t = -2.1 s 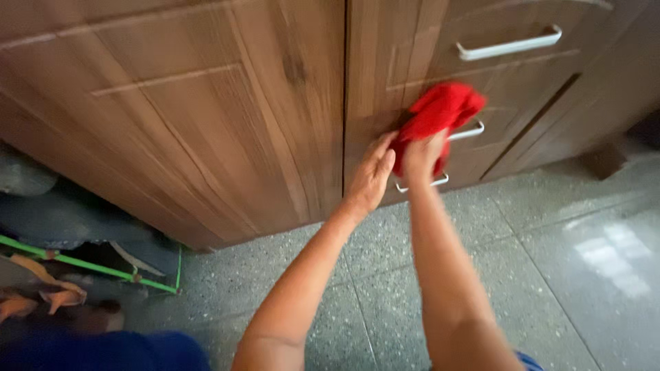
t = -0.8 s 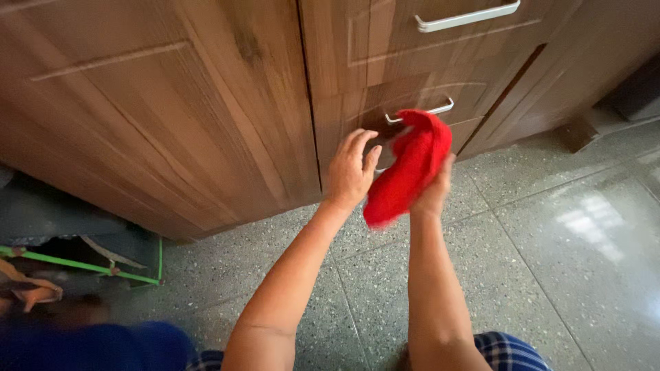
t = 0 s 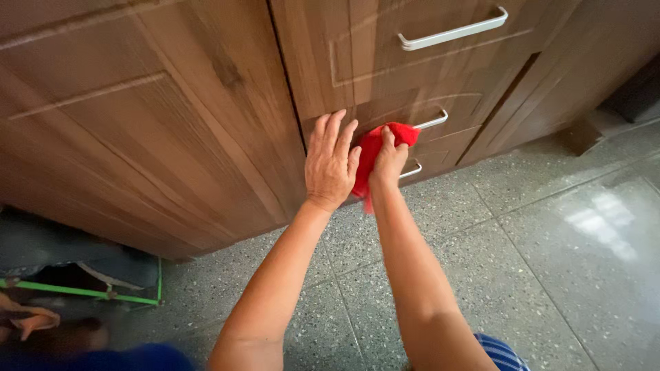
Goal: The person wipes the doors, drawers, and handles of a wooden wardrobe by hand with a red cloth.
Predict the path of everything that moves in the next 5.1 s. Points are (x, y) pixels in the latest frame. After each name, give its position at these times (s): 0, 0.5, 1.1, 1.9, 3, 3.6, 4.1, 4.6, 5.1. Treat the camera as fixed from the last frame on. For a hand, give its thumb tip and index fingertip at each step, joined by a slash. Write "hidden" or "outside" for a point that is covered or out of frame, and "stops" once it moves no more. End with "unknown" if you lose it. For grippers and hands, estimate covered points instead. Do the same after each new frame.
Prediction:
red cloth: (379, 153) (409, 144) (373, 118) (426, 47) (503, 37) outside (372, 197) (444, 157) (419, 161)
left hand: (360, 149)/(352, 121) (359, 154)/(350, 115) (344, 143)/(335, 108) (335, 106)/(314, 58) (337, 113)/(312, 59) (339, 114)/(312, 60) (364, 188)/(339, 119) (391, 168)/(384, 146) (358, 176)/(354, 159)
right hand: (394, 128)/(394, 129) (436, 112)/(430, 115) (357, 116)/(372, 102) (414, 62)/(433, 42) outside outside (355, 173)/(353, 175) (477, 123)/(471, 106) (397, 153)/(412, 147)

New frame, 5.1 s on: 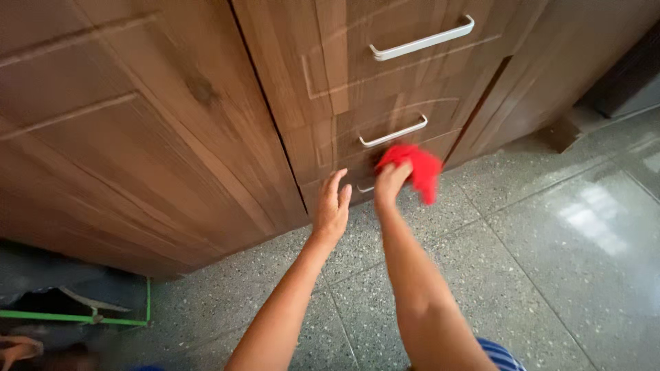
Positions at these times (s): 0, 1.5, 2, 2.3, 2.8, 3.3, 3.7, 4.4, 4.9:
red cloth: (412, 168) (368, 204) (368, 208) (385, 188) (355, 209) (305, 243) (244, 124) hidden hidden
left hand: (351, 187)/(346, 170) (334, 208)/(329, 194) (344, 213)/(341, 199) (343, 213)/(339, 199) (329, 210)/(326, 196) (287, 226)/(275, 198) (191, 83)/(168, 58) unknown
right hand: (390, 161)/(405, 155) (388, 188)/(385, 184) (381, 196)/(379, 189) (397, 183)/(400, 177) (354, 192)/(343, 190) (282, 229)/(274, 213) (327, 62)/(302, 20) unknown

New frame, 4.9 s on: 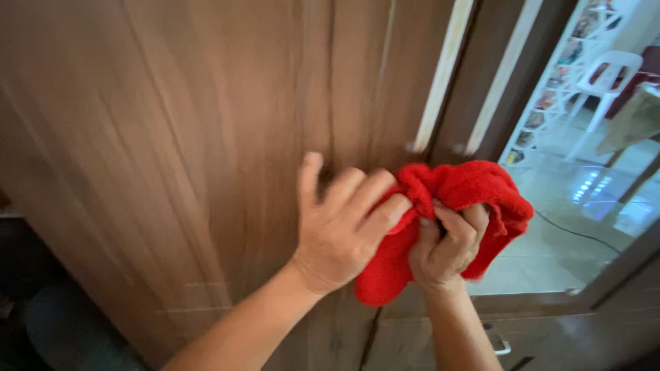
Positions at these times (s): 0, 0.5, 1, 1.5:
red cloth: (438, 218) (462, 126) outside outside
left hand: (389, 205)/(396, 190) (392, 128)/(403, 87) outside outside
right hand: (424, 205)/(441, 195) (408, 136)/(457, 78) outside outside

